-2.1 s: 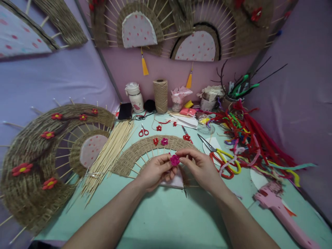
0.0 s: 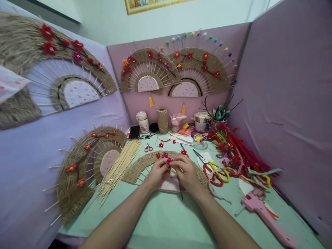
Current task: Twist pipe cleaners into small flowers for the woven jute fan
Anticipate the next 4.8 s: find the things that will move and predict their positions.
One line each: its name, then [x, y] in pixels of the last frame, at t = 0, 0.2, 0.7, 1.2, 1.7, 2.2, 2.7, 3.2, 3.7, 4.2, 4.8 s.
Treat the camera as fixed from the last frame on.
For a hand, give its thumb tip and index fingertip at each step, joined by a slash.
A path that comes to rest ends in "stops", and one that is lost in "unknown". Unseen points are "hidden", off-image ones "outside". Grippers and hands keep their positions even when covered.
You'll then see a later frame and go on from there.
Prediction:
left hand: [170, 162]/[171, 163] [167, 159]/[169, 161] [169, 161]/[169, 155] [170, 163]/[172, 164] [169, 163]/[170, 166] [170, 164]/[171, 166] [168, 163]/[169, 165] [165, 156]/[170, 162] [170, 164]/[170, 164] [171, 165]/[171, 164] [170, 168]/[171, 168]
right hand: [174, 164]/[169, 164] [175, 161]/[173, 156] [176, 158]/[177, 158] [173, 163]/[172, 162] [173, 164]/[172, 165] [173, 164]/[174, 166] [170, 166]/[170, 167] [173, 163]/[174, 166] [172, 163]/[172, 165] [172, 163]/[173, 168] [172, 167]/[173, 171]

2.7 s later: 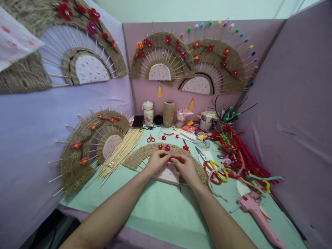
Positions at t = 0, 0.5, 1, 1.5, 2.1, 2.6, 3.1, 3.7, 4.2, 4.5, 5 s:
left hand: [171, 155]/[171, 157] [169, 148]/[172, 154] [173, 156]/[172, 156] [174, 157]/[174, 156] [172, 160]/[173, 161] [171, 156]/[175, 154] [174, 156]/[173, 154] stops
right hand: [173, 158]/[172, 159] [176, 156]/[177, 158] [176, 156]/[175, 158] [176, 156]/[176, 160] [175, 159]/[175, 163] [178, 155]/[175, 157] [178, 155]/[176, 158] [174, 157]/[175, 162] [175, 159]/[177, 163] [176, 161]/[178, 163] [178, 155]/[176, 157]

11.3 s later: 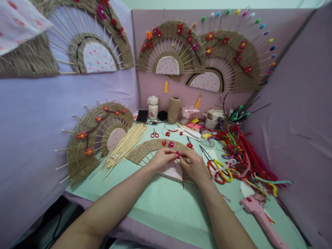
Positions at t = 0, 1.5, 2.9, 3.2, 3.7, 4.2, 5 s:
right hand: [180, 156]/[178, 155] [180, 154]/[179, 158] [180, 156]/[179, 159] [184, 151]/[181, 153] [181, 152]/[180, 154] [180, 155]/[179, 157] [184, 150]/[181, 153]

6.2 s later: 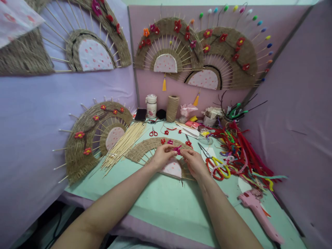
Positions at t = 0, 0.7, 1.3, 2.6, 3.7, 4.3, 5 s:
left hand: [178, 152]/[177, 149] [178, 152]/[177, 150] [178, 153]/[178, 153] [177, 157]/[178, 159] [178, 152]/[178, 151] [181, 152]/[179, 153] [181, 154]/[181, 155]

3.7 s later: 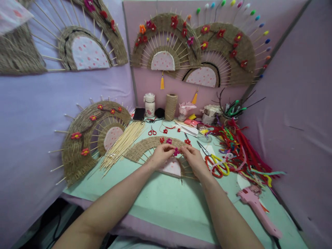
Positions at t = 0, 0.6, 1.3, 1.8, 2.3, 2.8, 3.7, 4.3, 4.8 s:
right hand: [181, 146]/[179, 151] [179, 148]/[179, 151] [181, 148]/[183, 151] [185, 145]/[183, 145] [179, 151]/[177, 148] stops

